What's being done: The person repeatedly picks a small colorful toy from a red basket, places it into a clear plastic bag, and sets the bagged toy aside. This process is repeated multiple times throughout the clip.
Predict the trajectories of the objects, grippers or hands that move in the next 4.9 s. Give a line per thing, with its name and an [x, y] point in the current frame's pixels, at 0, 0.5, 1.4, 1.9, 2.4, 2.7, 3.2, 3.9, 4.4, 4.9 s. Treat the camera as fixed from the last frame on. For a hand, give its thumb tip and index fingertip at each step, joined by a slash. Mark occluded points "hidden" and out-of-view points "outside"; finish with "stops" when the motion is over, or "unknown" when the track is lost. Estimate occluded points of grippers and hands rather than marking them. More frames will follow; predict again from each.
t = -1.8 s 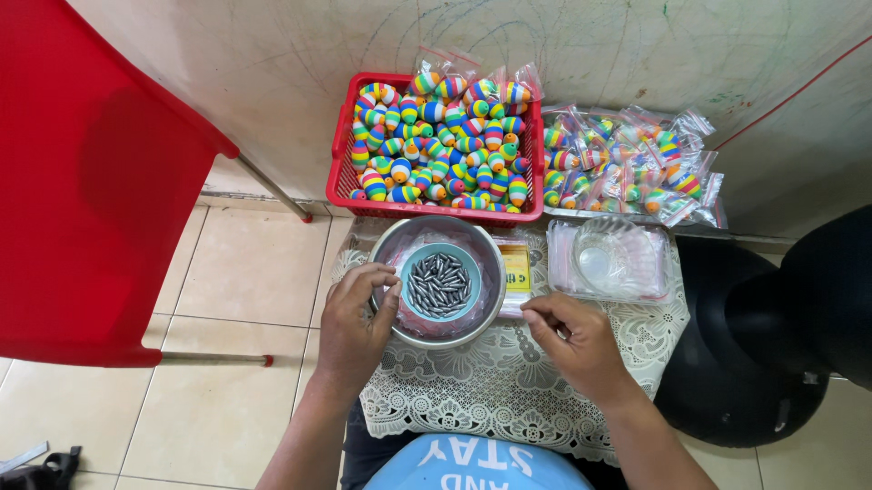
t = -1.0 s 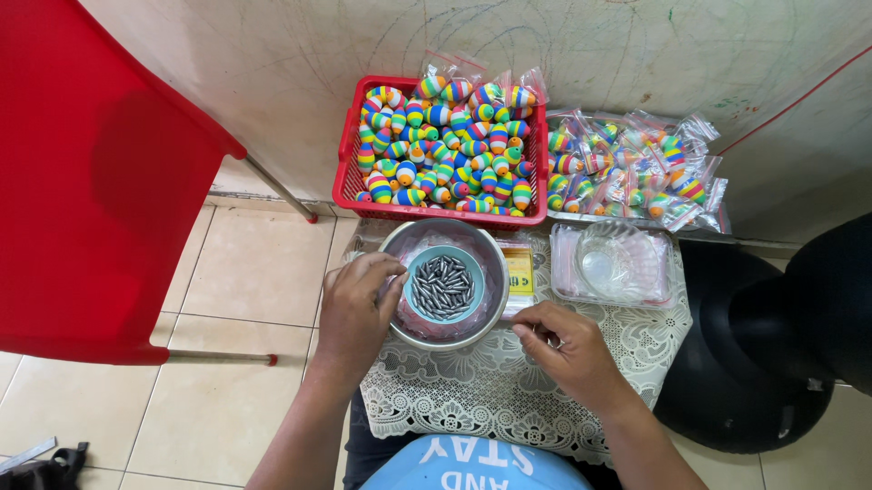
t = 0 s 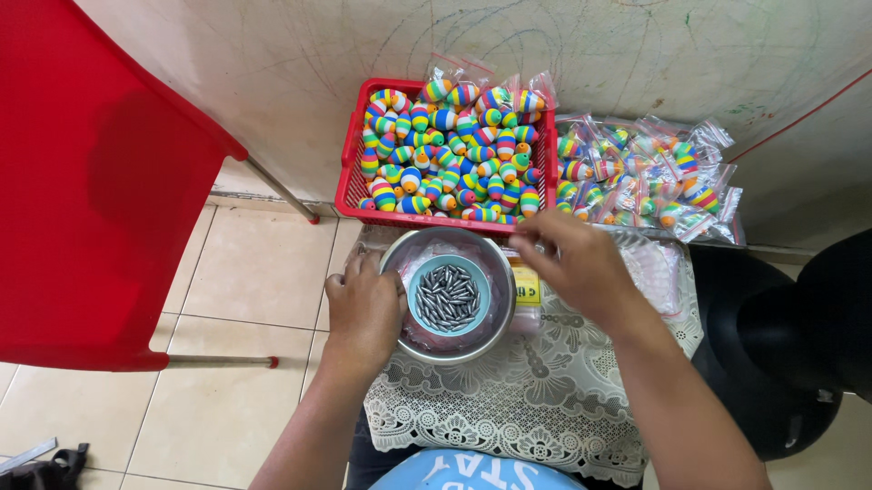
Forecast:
small clear zip bag: hidden hidden hidden [453, 273] [493, 291] [499, 300] [503, 321] [519, 330] [504, 331] [514, 338]
left hand: [400, 295]/[398, 295] [402, 294]/[399, 295] [393, 282]/[391, 280] [432, 287]/[431, 289] [459, 299]/[441, 280] [465, 315]/[451, 296] [518, 371]/[502, 288] [526, 354]/[509, 314] [490, 335]/[489, 295] [519, 354]/[513, 318]
right hand: [517, 239]/[514, 233] [505, 117]/[487, 113] [452, 327]/[453, 301] [491, 307]/[483, 279] [512, 304]/[506, 278] [523, 305]/[525, 302] [510, 327]/[533, 353] [541, 356]/[530, 330] [535, 347]/[526, 333] [517, 359]/[503, 354]

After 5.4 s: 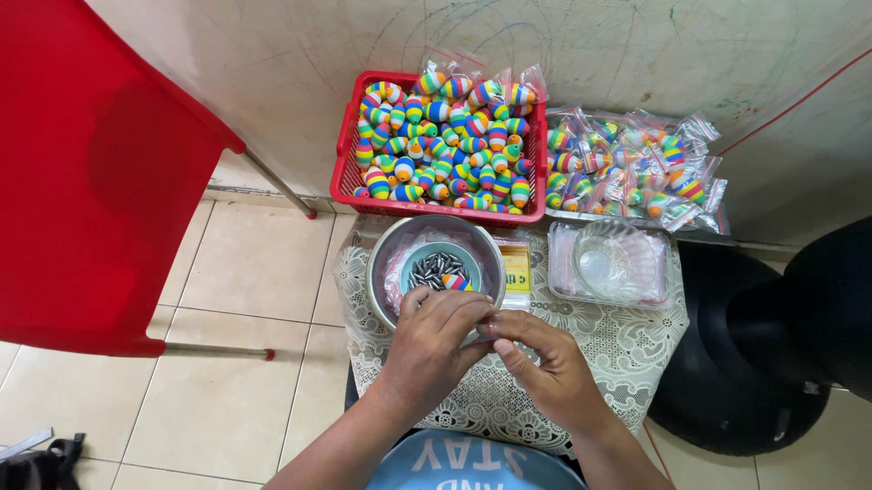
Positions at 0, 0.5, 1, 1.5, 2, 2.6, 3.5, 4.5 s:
small clear zip bag: [482, 331] [488, 345] [493, 350] [489, 333] [483, 330] [418, 297] [420, 290] [428, 289]
left hand: [500, 334]/[489, 313] [507, 348]/[497, 321] [512, 355]/[503, 330] [511, 339]/[497, 315] [502, 331]/[491, 306] [437, 301]/[426, 269] [438, 299]/[429, 267] [453, 296]/[443, 264]
right hand: [497, 344]/[479, 331] [500, 356]/[485, 346] [502, 364]/[489, 353] [493, 348]/[487, 343] [493, 342]/[473, 332] [556, 300]/[533, 294] [573, 197]/[561, 190] [434, 113]/[431, 103]

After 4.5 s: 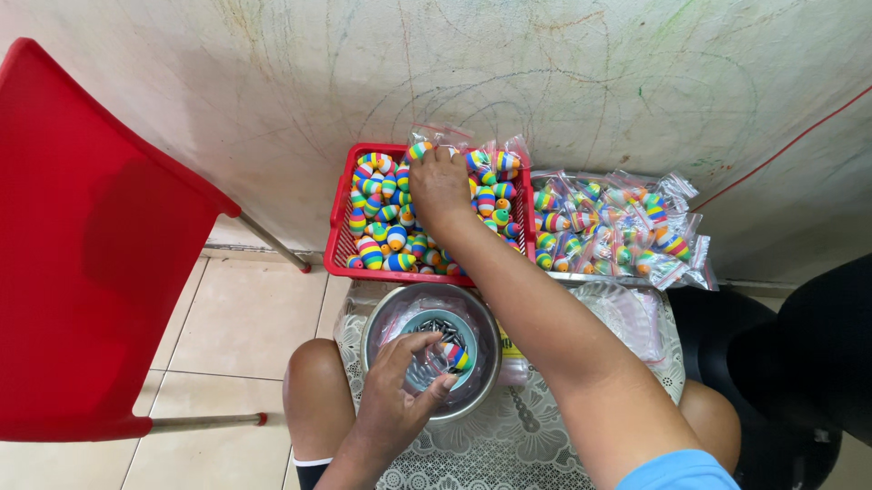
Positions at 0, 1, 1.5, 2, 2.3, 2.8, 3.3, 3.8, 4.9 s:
rainbow-striped egg-shaped toy: [454, 357] [454, 357] [454, 357] [453, 358] [462, 350] [480, 335] [464, 378] [463, 370] [492, 429]
small clear zip bag: [425, 367] [395, 344] [398, 348] [390, 353] [405, 360] [447, 355] [470, 364] [480, 367] [494, 411]
left hand: [450, 375]/[439, 339] [411, 348]/[387, 313] [421, 357]/[393, 321] [415, 362]/[379, 323] [434, 368]/[401, 328] [473, 368]/[443, 323] [496, 377]/[486, 334] [489, 383]/[481, 351] [500, 399]/[497, 399]
right hand: [424, 179]/[421, 170] [448, 181]/[442, 159] [459, 171]/[458, 166] [468, 365]/[463, 342] [453, 362]/[444, 350] [484, 344]/[498, 323] [478, 371]/[481, 374] [504, 386]/[489, 382] [500, 404]/[504, 396]

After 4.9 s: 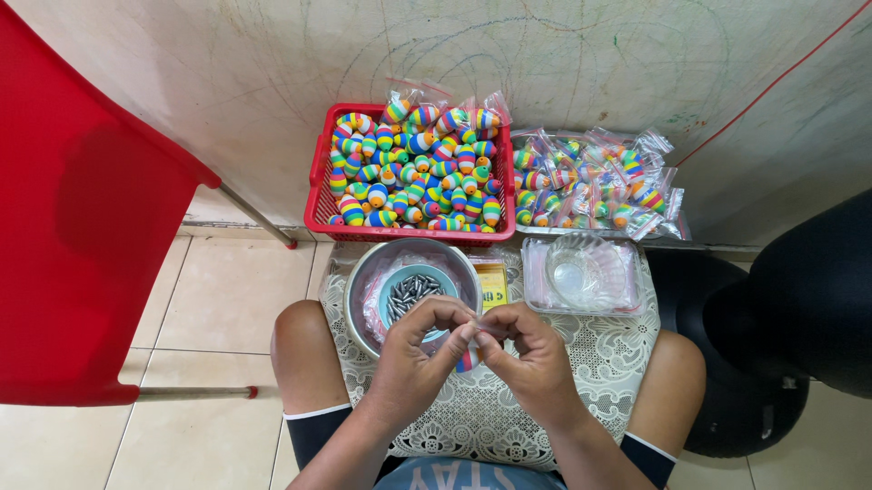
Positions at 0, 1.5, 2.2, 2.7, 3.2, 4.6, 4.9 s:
rainbow-striped egg-shaped toy: [466, 358] [443, 337] [436, 351] [463, 352] [441, 350] [527, 209] [523, 214]
small clear zip bag: [469, 343] [459, 333] [463, 346] [471, 350] [480, 347] [533, 209] [527, 214]
left hand: [473, 327]/[470, 329] [454, 322]/[454, 322] [473, 339]/[470, 334] [468, 335]/[467, 338] [476, 340]/[474, 342] [453, 337]/[452, 317] [453, 338]/[451, 321]
right hand: [475, 339]/[479, 332] [479, 350]/[481, 356] [468, 350]/[465, 353] [474, 349]/[463, 345] [472, 358]/[471, 343] [537, 198]/[540, 205] [521, 193]/[529, 203]

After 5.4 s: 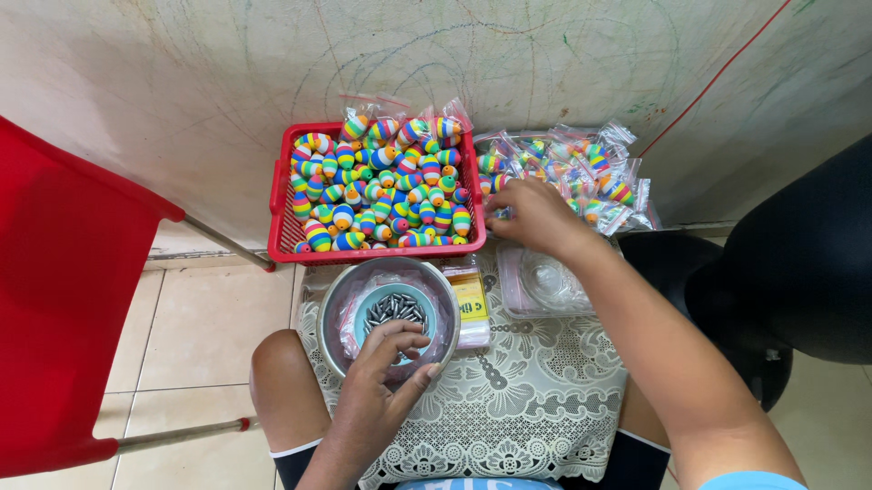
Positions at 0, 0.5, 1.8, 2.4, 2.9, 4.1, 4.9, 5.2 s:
small clear zip bag: hidden hidden hidden hidden hidden hidden [387, 294] [430, 338]
left hand: [434, 367]/[429, 345] [394, 356]/[389, 338] [335, 325]/[335, 319] [371, 320]/[365, 303] [406, 314]/[388, 279] [414, 304]/[399, 283] [381, 301]/[370, 272] [432, 329]/[424, 288]
right hand: [489, 223]/[487, 214] [618, 163]/[613, 164] [455, 382]/[452, 380] [460, 380]/[456, 372] [458, 381]/[453, 372] [458, 380]/[454, 374] [467, 374]/[461, 370] [442, 336]/[440, 329]

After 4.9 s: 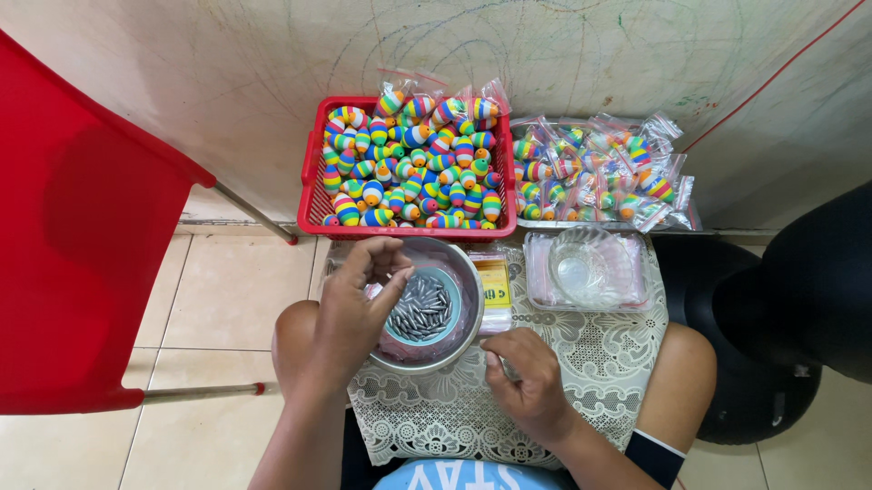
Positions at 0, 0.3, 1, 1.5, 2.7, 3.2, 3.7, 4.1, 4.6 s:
small clear zip bag: [416, 268] [455, 317] [465, 312] [462, 305] [373, 291] [352, 284] [444, 335] [459, 343] [480, 359]
striped egg-shaped toy with wide blue band: hidden hidden hidden hidden hidden [417, 185] [420, 309] stops
left hand: [409, 275]/[401, 245] [458, 308]/[454, 265] [448, 311]/[438, 293] [435, 304]/[439, 314] [357, 305]/[358, 299] [336, 293]/[339, 291] [433, 339]/[440, 329] [449, 343]/[462, 335] [482, 385]/[466, 312]
right hand: [489, 356]/[482, 352] [467, 315]/[466, 308] [489, 307]/[481, 306] [497, 298]/[487, 302] [428, 142]/[417, 120] [426, 199]/[431, 182] [455, 329]/[449, 318] [481, 338]/[477, 336] [492, 339]/[514, 368]

